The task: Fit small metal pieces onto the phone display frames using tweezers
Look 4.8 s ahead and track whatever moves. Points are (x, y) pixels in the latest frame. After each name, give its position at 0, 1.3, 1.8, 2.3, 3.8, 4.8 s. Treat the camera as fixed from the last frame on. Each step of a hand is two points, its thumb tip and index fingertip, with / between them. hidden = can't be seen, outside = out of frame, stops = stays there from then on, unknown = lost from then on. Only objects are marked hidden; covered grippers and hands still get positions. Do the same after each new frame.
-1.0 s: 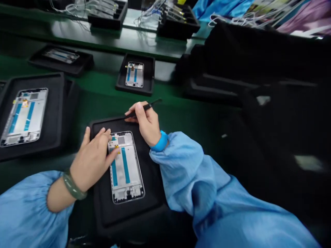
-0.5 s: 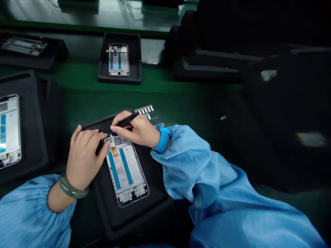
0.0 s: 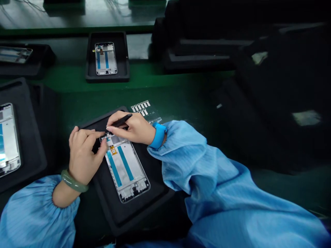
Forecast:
black tweezers: (118, 123) hidden (155, 67) (170, 98) (163, 102) (162, 102)
black tray with phone display frame: (126, 169) (136, 163) hidden hidden hidden hidden
black tray with phone display frame: (107, 58) (92, 45) (89, 110) (127, 191) (126, 186) (126, 186)
clear plastic sheet with metal pieces: (144, 114) (144, 114) (144, 114) (144, 114) (153, 124) (158, 128)
left hand: (104, 140)/(104, 135) (89, 69)/(86, 58) (78, 174)/(93, 164) (141, 220)/(143, 201) (148, 119)/(142, 111) (147, 117)/(145, 116)
right hand: (110, 127)/(109, 125) (129, 95)/(129, 92) (150, 67)/(147, 73) (152, 100)/(156, 103) (153, 98)/(157, 102) (151, 102)/(154, 104)

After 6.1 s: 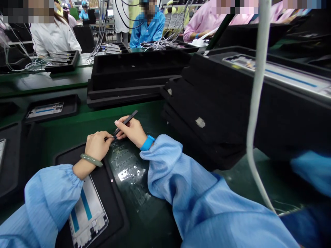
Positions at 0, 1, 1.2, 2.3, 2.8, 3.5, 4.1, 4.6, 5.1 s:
black tweezers: (125, 123) (131, 112) (122, 115) (81, 138) (79, 143) (81, 151) (82, 153) (83, 154) (81, 158)
clear plastic sheet with metal pieces: (119, 149) (102, 135) stops
small metal piece: hidden (115, 117) (97, 123) (61, 160) (57, 165) (66, 174) stops
left hand: (112, 137)/(112, 138) (111, 140)/(98, 115) (100, 137)/(98, 126) (68, 162)/(69, 169) (68, 161)/(70, 167) (76, 190)/(72, 182) (75, 192)/(72, 183) (75, 192)/(72, 182) (73, 190)/(77, 175)
right hand: (115, 122)/(118, 123) (124, 109)/(122, 105) (111, 111)/(110, 108) (61, 146)/(67, 139) (59, 153)/(62, 144) (66, 160)/(72, 156) (68, 162)/(71, 156) (68, 162)/(71, 157) (68, 168)/(68, 160)

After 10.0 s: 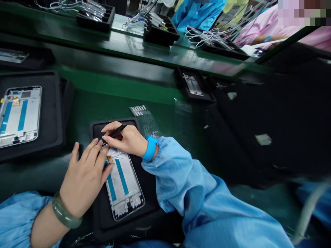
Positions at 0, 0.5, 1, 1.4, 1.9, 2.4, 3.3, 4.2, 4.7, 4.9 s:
black tweezers: (115, 133) (115, 136) (106, 126) (110, 130) (107, 133) hidden hidden hidden hidden hidden
black tray with phone display frame: (124, 180) (124, 180) (124, 180) (124, 180) (124, 180) (124, 178) (94, 66) stops
black tray with phone display frame: (193, 85) (193, 85) (193, 85) (193, 85) (193, 85) (193, 85) (182, 68) (177, 78) (137, 139) (127, 194)
left hand: (111, 164)/(109, 146) (111, 164)/(109, 147) (111, 163)/(108, 146) (111, 163)/(108, 145) (111, 162)/(108, 147) (111, 162)/(102, 136) (107, 160)/(104, 137) (112, 161)/(115, 145) (104, 151)/(103, 131) (106, 153)/(108, 133)
right hand: (105, 138)/(103, 132) (104, 140)/(103, 137) (97, 135)/(98, 130) (103, 137)/(100, 134) (102, 137)/(99, 136) (116, 126)/(116, 120) (165, 81)/(169, 77) (174, 94)/(174, 91) (148, 175)/(146, 174) (145, 232)/(144, 219)

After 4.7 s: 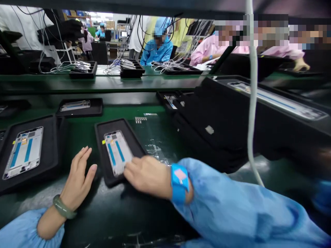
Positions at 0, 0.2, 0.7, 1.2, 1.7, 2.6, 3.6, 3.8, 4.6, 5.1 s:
black tweezers: hidden hidden (157, 130) (146, 124) (145, 123) (148, 120) (135, 139) (130, 140) (121, 148) (115, 153)
black tray with phone display frame: (118, 151) (117, 201) stops
clear plastic sheet with metal pieces: (144, 128) (144, 128) (144, 128) (135, 139) (135, 140) (132, 128) (127, 130) stops
small metal piece: hidden hidden hidden hidden hidden (133, 125) (114, 142) (109, 143) (104, 166) (100, 168)
left hand: (94, 166)/(92, 149) (95, 167)/(96, 151) (127, 145)/(124, 133) (132, 136)/(131, 131) (132, 131)/(131, 130) (133, 136)/(121, 113) (114, 144)/(113, 148) (111, 145)/(110, 150) (103, 183)/(102, 169) (102, 193)/(102, 176)
right hand: (129, 177)/(130, 178) (133, 230)/(132, 219) (149, 130)/(144, 136) (139, 123)/(140, 124) (139, 119)/(139, 121) (142, 117)/(141, 113) (118, 141)/(115, 133) (114, 144)/(110, 136) (111, 148)/(111, 145) (104, 158)/(102, 151)

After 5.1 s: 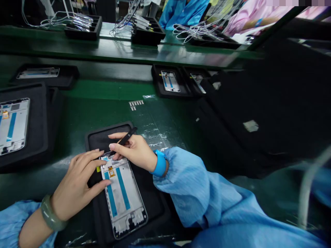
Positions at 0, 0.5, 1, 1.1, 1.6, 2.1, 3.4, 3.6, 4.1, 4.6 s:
black tweezers: (123, 141) (123, 141) (123, 142) (123, 142) (155, 131) hidden (120, 142) stops
clear plastic sheet with metal pieces: (140, 114) (140, 114) (140, 114) (140, 114) (140, 114) (159, 135) (155, 132) stops
left hand: (107, 181)/(107, 163) (107, 180)/(107, 163) (104, 177)/(110, 160) stops
right hand: (110, 146)/(108, 136) (109, 147)/(107, 135) (110, 147)/(107, 136) (110, 148)/(107, 137) (151, 126)/(145, 121) (186, 161)/(176, 147) (109, 147)/(108, 144) (109, 147)/(108, 144) (106, 148)/(104, 145) (109, 147)/(105, 143)

